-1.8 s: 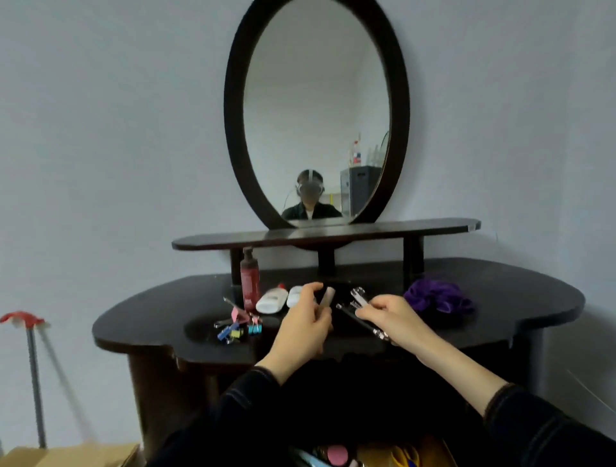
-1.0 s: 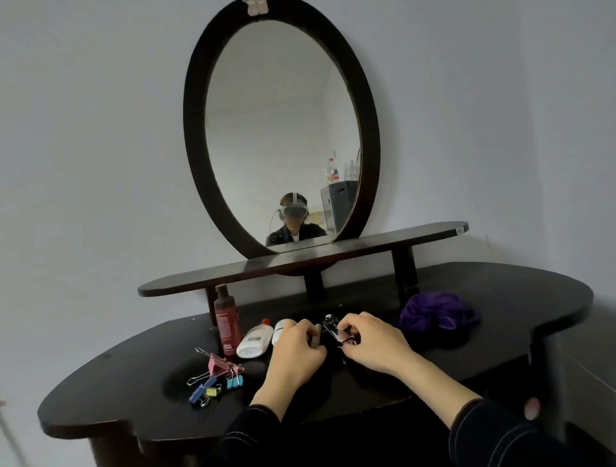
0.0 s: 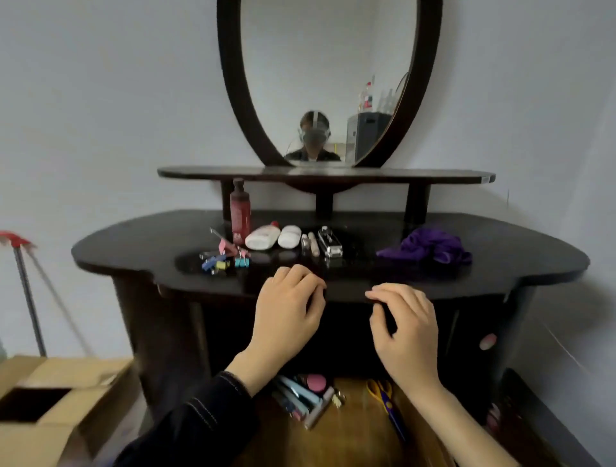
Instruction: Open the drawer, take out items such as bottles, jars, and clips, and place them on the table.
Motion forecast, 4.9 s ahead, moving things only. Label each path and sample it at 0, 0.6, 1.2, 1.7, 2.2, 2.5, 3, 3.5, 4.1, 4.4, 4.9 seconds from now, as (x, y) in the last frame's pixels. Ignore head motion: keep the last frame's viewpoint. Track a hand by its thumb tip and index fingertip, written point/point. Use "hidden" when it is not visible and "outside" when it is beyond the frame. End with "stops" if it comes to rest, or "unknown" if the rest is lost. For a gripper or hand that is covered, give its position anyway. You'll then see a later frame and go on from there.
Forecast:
orange and blue scissors: (388, 404) (388, 404) (372, 402) (359, 417) (349, 421) (343, 376) (326, 267) (339, 253) (352, 239) (345, 238) (346, 239)
small pink binder clip: (295, 415) (295, 415) (295, 415) (301, 416) (307, 417) (287, 361) (240, 268) stops
left hand: (319, 291)/(323, 288) (301, 448)/(306, 435) (293, 443)/(298, 423) (295, 423)/(296, 421) (303, 417)/(302, 417) (274, 358)/(279, 355) (231, 258)/(239, 257) (289, 269)/(293, 266) (320, 261)/(312, 261) stops
right hand: (378, 305)/(368, 298) (374, 434)/(381, 404) (376, 430)/(385, 415) (366, 423)/(364, 416) (372, 421)/(361, 419) (377, 370)/(363, 373) (352, 272)/(340, 270) (358, 263)/(347, 260) (362, 241)/(361, 236) (345, 246)/(352, 238) (352, 249)/(356, 249)

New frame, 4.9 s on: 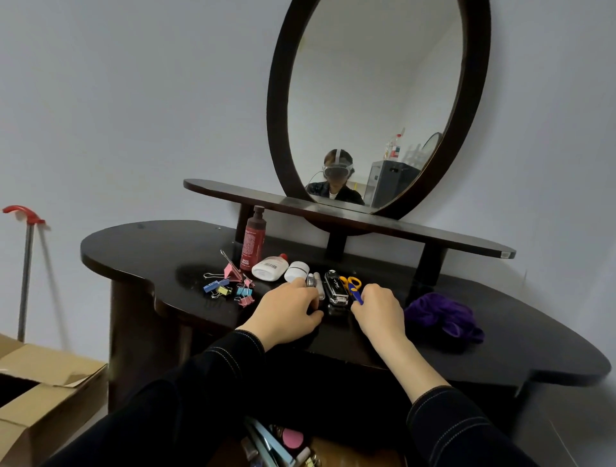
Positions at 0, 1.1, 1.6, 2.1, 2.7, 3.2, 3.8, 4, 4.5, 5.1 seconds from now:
yellow binder clip: (312, 461) (312, 461) outside hidden hidden hidden hidden hidden hidden hidden
teal binder clip: hidden hidden hidden hidden hidden hidden hidden (266, 447) (259, 461) (266, 301)
left hand: (324, 308)/(315, 305) outside outside outside (227, 464)/(237, 466) (232, 464)/(239, 465) (233, 458)/(242, 458) (234, 455)/(243, 456) (240, 432)/(242, 461) (231, 274)/(227, 281)
right hand: (359, 301)/(363, 302) outside/(318, 466) outside (266, 465)/(263, 464) (253, 455)/(250, 457) (273, 443)/(273, 432) (266, 439)/(263, 441) (271, 442)/(264, 437) (264, 450)/(257, 444) (276, 292)/(268, 290)

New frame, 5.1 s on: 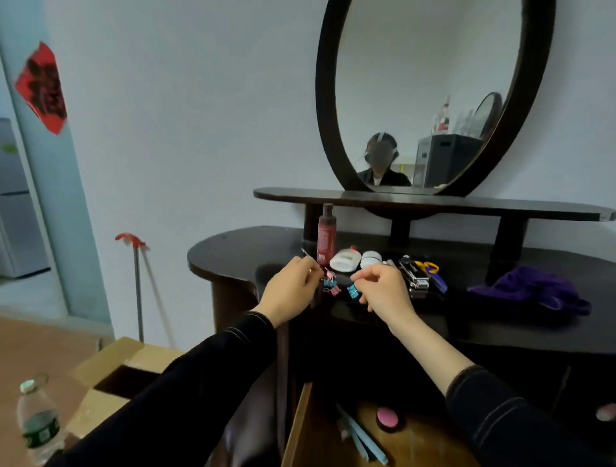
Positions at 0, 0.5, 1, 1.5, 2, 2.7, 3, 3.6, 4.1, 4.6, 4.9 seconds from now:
pale pink cosmetic stick: (383, 451) (383, 451) (383, 451) (383, 451) (383, 451) outside outside outside (407, 466) (430, 464) (457, 366)
bunch of light blue pens: (361, 436) (361, 436) (361, 436) (361, 436) (361, 436) (361, 436) (361, 436) (342, 424) (349, 443) (364, 458) (382, 350)
left hand: (319, 269)/(316, 276) (332, 289)/(332, 268) (316, 300)/(317, 289) (331, 317)/(329, 302) outside outside/(367, 465) (378, 447)/(370, 420) (349, 457)/(342, 422) (353, 455)/(345, 438) (385, 458)/(380, 465) (395, 362)/(388, 364)
right hand: (361, 282)/(353, 280) (363, 284)/(359, 276) (406, 303)/(397, 295) (412, 311)/(400, 302) outside outside outside/(417, 465) outside/(408, 459) outside/(407, 448) (420, 454)/(418, 466) (450, 365)/(446, 369)

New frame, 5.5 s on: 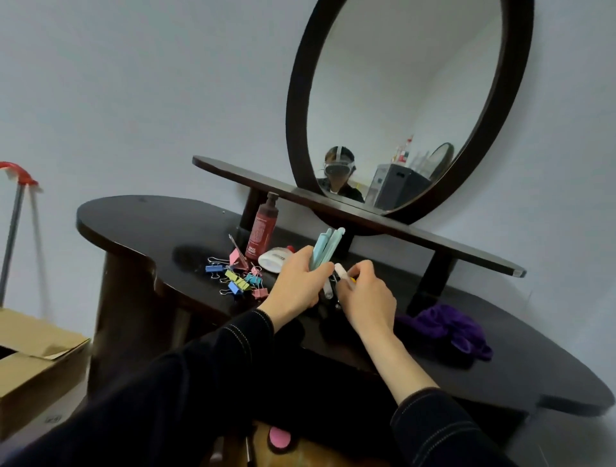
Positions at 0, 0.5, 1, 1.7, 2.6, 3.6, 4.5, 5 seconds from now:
pale pink cosmetic stick: (343, 274) (337, 284) stops
bunch of light blue pens: (323, 255) (311, 262) (309, 261) (312, 261) (385, 277) (377, 301) stops
black makeup brush: (248, 451) (248, 451) (248, 451) (248, 451) (248, 451) (248, 451) (248, 451) (235, 450)
left hand: (330, 265)/(323, 268) (323, 261)/(321, 265) (321, 262)/(320, 265) (329, 260)/(324, 254) (330, 285)/(338, 283) (335, 318)/(338, 323) (224, 464)/outside (222, 450)/(216, 457)
right hand: (346, 278)/(353, 275) (330, 284)/(337, 283) (354, 281)/(349, 276) (330, 281)/(323, 283) (386, 286)/(384, 305) (388, 314)/(390, 315) (258, 466)/outside outside

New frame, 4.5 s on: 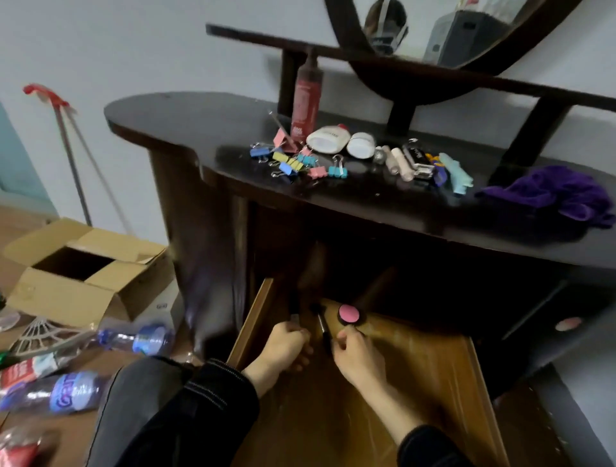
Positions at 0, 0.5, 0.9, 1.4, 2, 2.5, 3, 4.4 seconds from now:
black makeup brush: (323, 327) (311, 324) (281, 338) (285, 340) (290, 343) (287, 354) (287, 356) (388, 138)
small tube with black cap: (295, 315) (295, 315) (295, 315) (302, 322) (314, 355) (305, 353) (304, 353) hidden
round jar with pink lid: (348, 315) (348, 315) (348, 315) (348, 315) (348, 315) (348, 313) (347, 324) (434, 184)
left hand: (304, 334)/(308, 337) (300, 323)/(296, 328) (283, 318)/(291, 327) (286, 321)/(286, 325) (305, 320)/(307, 327) (300, 324)/(299, 329) (301, 322)/(300, 327) (381, 148)/(390, 126)
right hand: (334, 336)/(337, 336) (314, 342)/(318, 348) (313, 323)/(312, 330) (302, 321)/(306, 327) (316, 355)/(317, 371) (342, 316)/(346, 309) (338, 327)/(344, 311) (418, 191)/(433, 174)

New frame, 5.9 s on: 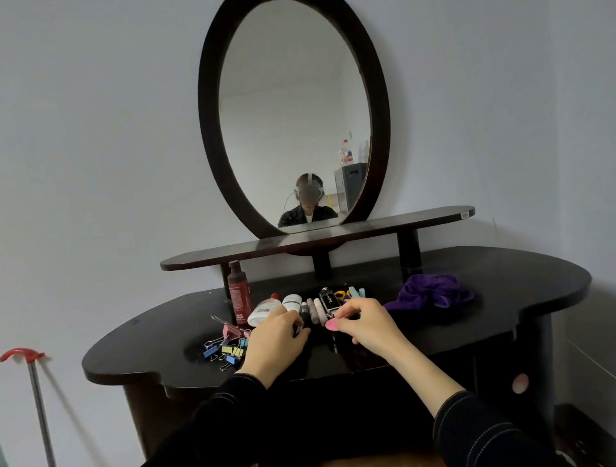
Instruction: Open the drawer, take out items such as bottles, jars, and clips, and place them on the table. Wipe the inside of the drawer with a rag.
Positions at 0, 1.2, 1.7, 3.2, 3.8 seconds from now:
round jar with pink lid: (334, 325) hidden hidden (349, 316) hidden
purple rag: (432, 293) (415, 292) (417, 289) outside hidden
left hand: (310, 326)/(301, 324) (351, 306)/(350, 306) (357, 308)/(355, 303) outside outside
right hand: (327, 321)/(334, 316) (401, 292)/(423, 280) (414, 289)/(408, 278) outside outside

